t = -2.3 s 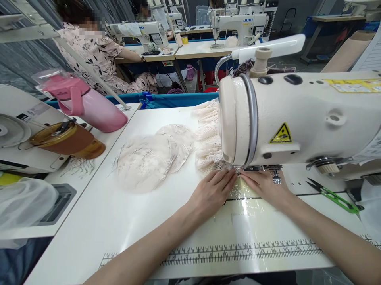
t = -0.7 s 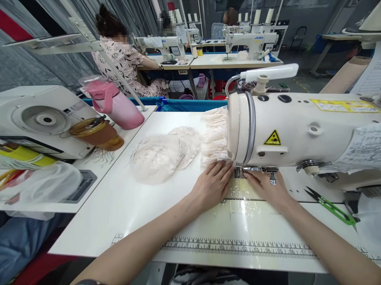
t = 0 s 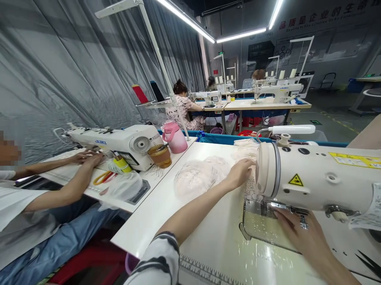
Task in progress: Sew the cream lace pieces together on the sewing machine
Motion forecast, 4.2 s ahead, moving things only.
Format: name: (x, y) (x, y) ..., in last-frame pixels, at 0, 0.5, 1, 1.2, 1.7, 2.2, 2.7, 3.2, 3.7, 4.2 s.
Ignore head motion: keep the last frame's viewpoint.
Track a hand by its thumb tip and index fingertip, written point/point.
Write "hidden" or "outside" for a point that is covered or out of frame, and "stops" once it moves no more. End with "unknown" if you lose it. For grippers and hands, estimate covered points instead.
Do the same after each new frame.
left hand: (251, 168)/(258, 166) (199, 197)/(204, 192) (193, 204)/(196, 199) (195, 205)/(198, 200) (194, 208)/(197, 202) (191, 211)/(193, 204) (184, 213)/(187, 207) (197, 195)/(200, 191) (208, 195)/(208, 192) (192, 171)/(189, 171)

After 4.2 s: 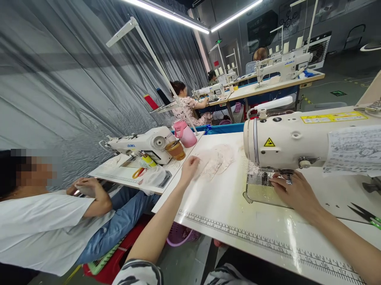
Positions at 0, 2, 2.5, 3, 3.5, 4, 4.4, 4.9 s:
cream lace piece: (205, 162) (257, 203) (256, 201) (257, 201) (255, 195) (257, 184) stops
left hand: (199, 156)/(197, 157) (263, 194)/(264, 180) (264, 195)/(265, 180) (264, 192)/(266, 187) (250, 215)/(251, 216) (253, 195)/(254, 188) (262, 189)/(259, 196) (258, 190)/(259, 197)
right hand: (276, 181)/(272, 181) (285, 188)/(271, 180) (278, 180)/(266, 174) (278, 185)/(266, 183) (277, 192)/(271, 198) (278, 195)/(271, 196) (277, 192)/(271, 195) (275, 196)/(265, 193)

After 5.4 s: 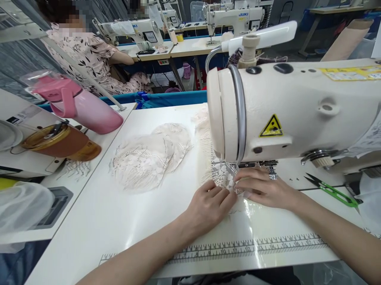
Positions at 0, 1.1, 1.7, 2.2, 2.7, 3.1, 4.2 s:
cream lace piece: (226, 180) (226, 180) (225, 178) (224, 173) (225, 174) (226, 176) (225, 171)
left hand: (229, 193)/(231, 200) (224, 196)/(236, 189) (221, 197)/(235, 188) (223, 186)/(227, 181) (223, 184)/(228, 175) (231, 188)/(233, 173) (227, 185)/(229, 181)
right hand: (244, 190)/(238, 189) (246, 185)/(239, 184) (242, 189)/(237, 189) (236, 188)/(229, 188) (237, 183)/(231, 184) (244, 179)/(234, 178) (241, 179)/(232, 178)

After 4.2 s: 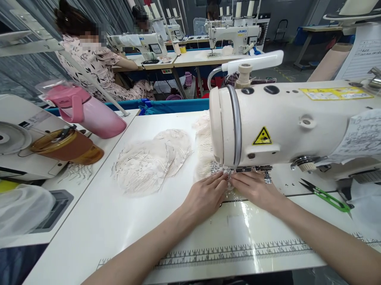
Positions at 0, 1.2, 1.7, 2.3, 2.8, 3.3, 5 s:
cream lace piece: (223, 175) (221, 172) (224, 179) (228, 189) (218, 179) (217, 177) (223, 184)
left hand: (225, 189)/(227, 185) (220, 190)/(231, 178) unknown

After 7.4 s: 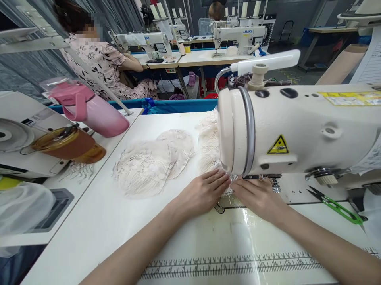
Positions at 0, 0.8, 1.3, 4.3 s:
left hand: (224, 192)/(232, 184) (226, 191)/(233, 182) (230, 189)/(234, 180) (119, 169)/(127, 177)

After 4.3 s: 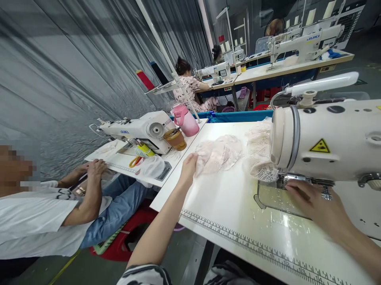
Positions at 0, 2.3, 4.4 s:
cream lace piece: (210, 158) (268, 200) (275, 198)
left hand: (200, 152)/(202, 158) (277, 191)/(284, 182) (267, 191)/(281, 183)
right hand: (294, 191)/(289, 187) (294, 190)/(282, 185) (289, 193)/(279, 193)

